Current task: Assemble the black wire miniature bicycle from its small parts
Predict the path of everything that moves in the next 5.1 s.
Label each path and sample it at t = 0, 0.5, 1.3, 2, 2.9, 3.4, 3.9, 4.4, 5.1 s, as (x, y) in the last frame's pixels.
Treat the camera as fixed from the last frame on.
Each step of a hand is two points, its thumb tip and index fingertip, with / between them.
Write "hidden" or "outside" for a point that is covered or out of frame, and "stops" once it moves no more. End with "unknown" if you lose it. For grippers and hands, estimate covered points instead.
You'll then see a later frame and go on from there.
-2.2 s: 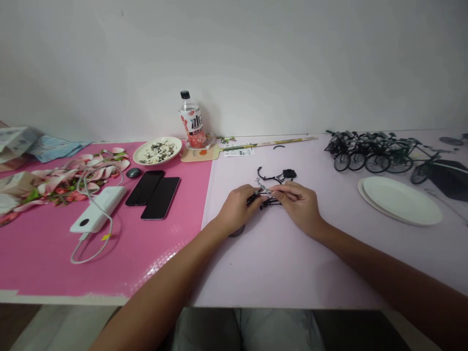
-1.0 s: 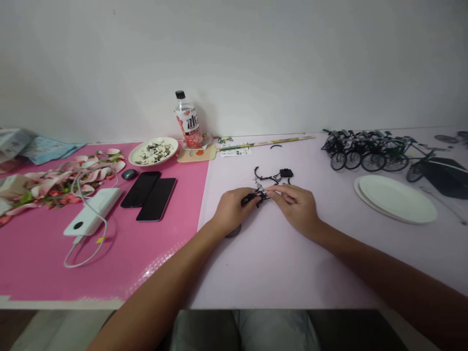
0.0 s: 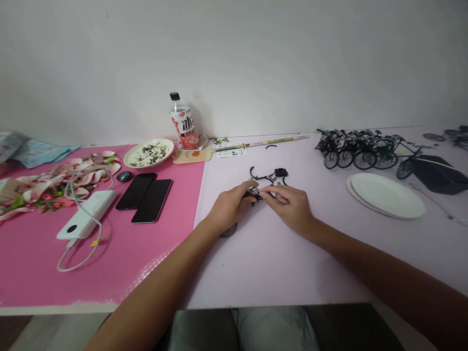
black miniature bicycle frame with front wheel: (253, 194) (254, 194) (255, 195) (261, 196) (259, 195) (257, 192) (262, 200) stops
left hand: (251, 198)/(256, 186) (251, 198)/(255, 186) (256, 193)/(246, 182) (259, 199)/(248, 184) (257, 200)/(248, 186) (249, 195)/(243, 176) (251, 197)/(252, 196) stops
right hand: (263, 194)/(259, 193) (264, 195)/(260, 191) (265, 186)/(268, 194) (270, 180)/(275, 191) (270, 181)/(276, 193) (271, 183)/(275, 191) (258, 210)/(259, 179) (256, 210)/(255, 187) (257, 209)/(254, 186)

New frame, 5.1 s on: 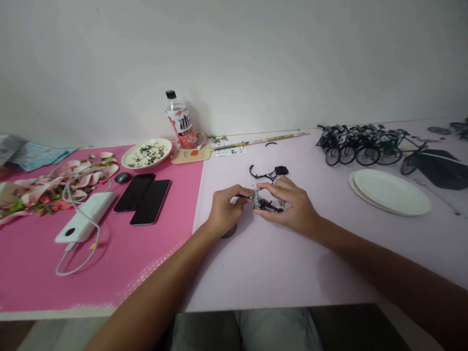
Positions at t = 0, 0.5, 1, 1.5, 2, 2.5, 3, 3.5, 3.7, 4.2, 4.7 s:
black miniature bicycle frame with front wheel: (260, 201) (259, 201) (259, 202) (257, 200) (248, 187) (248, 187) (251, 188) (245, 187) (246, 181) (251, 179) (249, 179)
left hand: (248, 197)/(252, 198) (247, 198)/(252, 197) (245, 197)/(253, 197) (244, 195)/(250, 195) (243, 187)/(233, 181) (243, 186)/(234, 181) (241, 185)/(234, 177) (264, 196)/(259, 196) (254, 191)/(256, 190) (252, 191)/(256, 186) (249, 192)/(254, 187)
right hand: (257, 209)/(253, 186) (255, 208)/(254, 188) (255, 208)/(254, 189) (255, 208)/(256, 180) (263, 192)/(262, 189) (264, 189)/(259, 187) (264, 189)/(260, 195) (260, 196)/(258, 199) (274, 184)/(266, 188) (268, 184)/(266, 181) (274, 180)/(261, 179)

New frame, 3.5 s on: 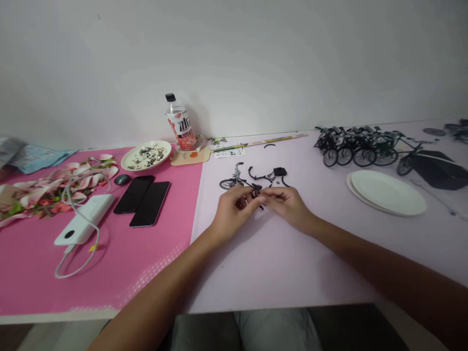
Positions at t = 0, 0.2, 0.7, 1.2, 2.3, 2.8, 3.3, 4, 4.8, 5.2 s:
black miniature bicycle frame with front wheel: (244, 188) (245, 182) stops
small black-handled screwdriver: hidden hidden hidden hidden hidden (265, 195) (267, 195) (268, 196) (268, 198) (278, 177)
left hand: (263, 197)/(258, 197) (253, 192)/(254, 192) (251, 193)/(254, 187) (248, 193)/(252, 188) (247, 197)/(254, 201) (244, 199)/(254, 201) (244, 199)/(252, 202) (244, 199)/(254, 201) (244, 200)/(254, 201) (242, 198)/(255, 196)
right hand: (258, 197)/(257, 200) (272, 185)/(264, 189) (267, 185)/(264, 182) (273, 181)/(260, 180) (261, 197)/(255, 197) (269, 189)/(261, 191) (264, 196)/(262, 188) (265, 196)/(264, 185) (266, 196)/(263, 188) (278, 178)/(274, 175)

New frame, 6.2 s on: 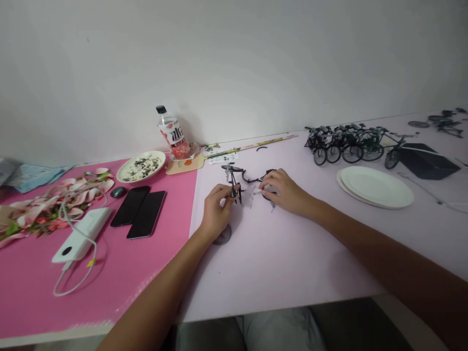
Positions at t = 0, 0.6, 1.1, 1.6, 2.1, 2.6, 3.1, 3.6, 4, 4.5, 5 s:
small black-handled screwdriver: (270, 191) (268, 194) (268, 194) (268, 194) (268, 194) (268, 194) (268, 194) (268, 194) (266, 197) (244, 212) (244, 212)
left hand: (234, 195)/(239, 198) (229, 191)/(234, 191) (231, 193)/(236, 190) (231, 193)/(236, 193) (231, 193)/(236, 193) (231, 194)/(237, 189) (231, 194)/(237, 193) (232, 195)/(238, 190) (234, 194)/(238, 192) (235, 193)/(234, 196) (243, 201)/(241, 205)
right hand: (262, 191)/(259, 191) (278, 175)/(269, 171) (272, 180)/(265, 182) (264, 191)/(259, 189) (266, 185)/(260, 185) (261, 197)/(254, 194) (268, 184)/(260, 183) (270, 207)/(263, 191) (267, 204)/(259, 192) (265, 189)/(260, 191) (256, 199)/(254, 200)

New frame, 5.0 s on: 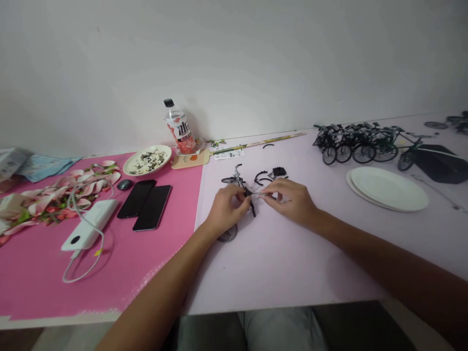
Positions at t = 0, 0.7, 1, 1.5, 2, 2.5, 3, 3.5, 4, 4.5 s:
black miniature bicycle frame with front wheel: (240, 184) (243, 186) (244, 187) (243, 188) (244, 185) (243, 183) (236, 179) (229, 177) stops
left hand: (249, 198)/(246, 201) (251, 200)/(251, 202) (252, 201)/(251, 202) (252, 201)/(251, 202) (248, 199)/(252, 196) (245, 197)/(250, 192) (238, 190)/(242, 187) (232, 184)/(235, 181) stops
right hand: (263, 196)/(260, 197) (263, 199)/(258, 203) (262, 199)/(258, 204) (257, 207)/(255, 207) (267, 190)/(261, 188) (271, 187)/(263, 187) (291, 175)/(283, 162) (293, 171)/(286, 159) (276, 180)/(266, 176) (263, 196)/(255, 189)

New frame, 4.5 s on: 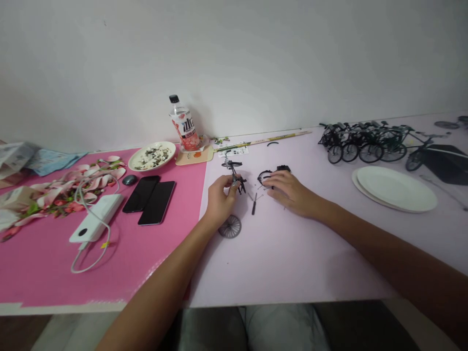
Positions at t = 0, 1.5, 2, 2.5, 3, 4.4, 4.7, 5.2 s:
black miniature bicycle frame with front wheel: (235, 175) (237, 177) (235, 177) (238, 175) (243, 179) (249, 184) stops
long curved black mudguard: hidden (274, 216) (265, 209) (280, 189) (268, 195) stops
left hand: (237, 183)/(241, 178) (239, 183)/(243, 180) (239, 179)/(240, 179) (245, 181)/(246, 180) (251, 183)/(252, 183) (259, 186)/(253, 202) (260, 187)/(254, 202) (256, 184)/(251, 198)
right hand: (267, 194)/(259, 187) (264, 198)/(262, 202) (266, 216)/(273, 216) (271, 190)/(269, 184) (262, 200)/(257, 188) (262, 198)/(266, 202) (263, 198)/(268, 202) (265, 199)/(270, 203)

